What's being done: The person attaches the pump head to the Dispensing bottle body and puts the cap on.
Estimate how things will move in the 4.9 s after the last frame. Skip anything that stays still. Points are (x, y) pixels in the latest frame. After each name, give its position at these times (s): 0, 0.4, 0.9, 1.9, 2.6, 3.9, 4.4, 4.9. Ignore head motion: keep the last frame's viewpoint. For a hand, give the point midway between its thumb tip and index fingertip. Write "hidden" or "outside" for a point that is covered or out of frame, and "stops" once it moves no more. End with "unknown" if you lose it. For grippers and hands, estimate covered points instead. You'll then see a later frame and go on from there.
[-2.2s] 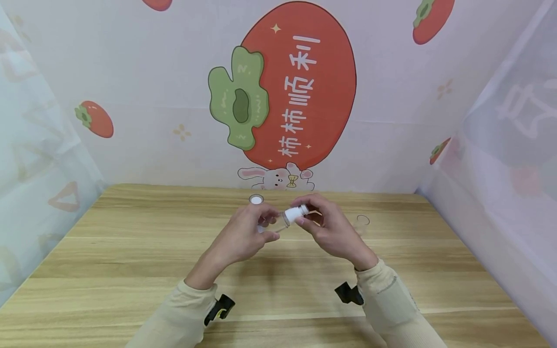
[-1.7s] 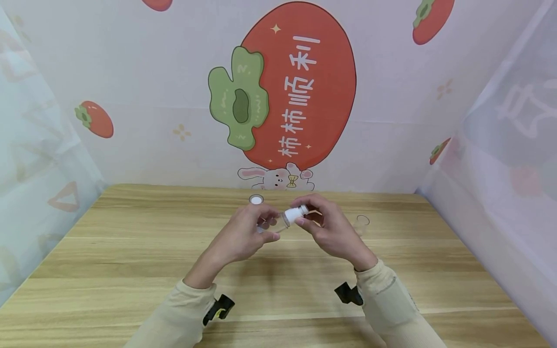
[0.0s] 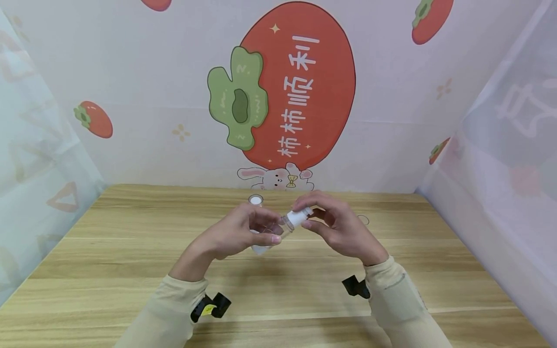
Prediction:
clear dispensing bottle body: (272, 233) (272, 233) (274, 228) (275, 221) (274, 220) (278, 224) stops
right hand: (294, 220) (295, 219) (293, 218) (293, 217) (292, 216) (295, 208) (294, 210) (293, 216)

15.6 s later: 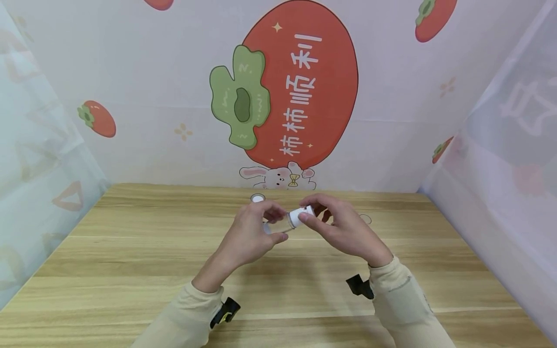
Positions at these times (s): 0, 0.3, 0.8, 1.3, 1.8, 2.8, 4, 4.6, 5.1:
right hand: (295, 215) (295, 216) (295, 217) (295, 218) (295, 218) (293, 219) (316, 200) (338, 197) (347, 201)

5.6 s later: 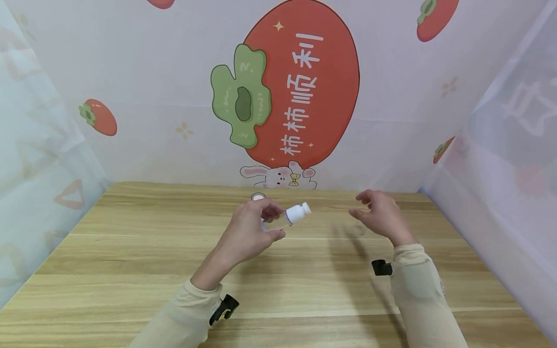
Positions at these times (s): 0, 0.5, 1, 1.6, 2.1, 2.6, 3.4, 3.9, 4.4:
clear plastic cap: (360, 225) (360, 225) (360, 225) (360, 225) (360, 225) (362, 223) (359, 219) (361, 214) (360, 211)
right hand: (350, 206) (351, 211) (352, 214) (352, 219) (354, 222) (355, 222) (358, 217) (358, 213) (357, 209)

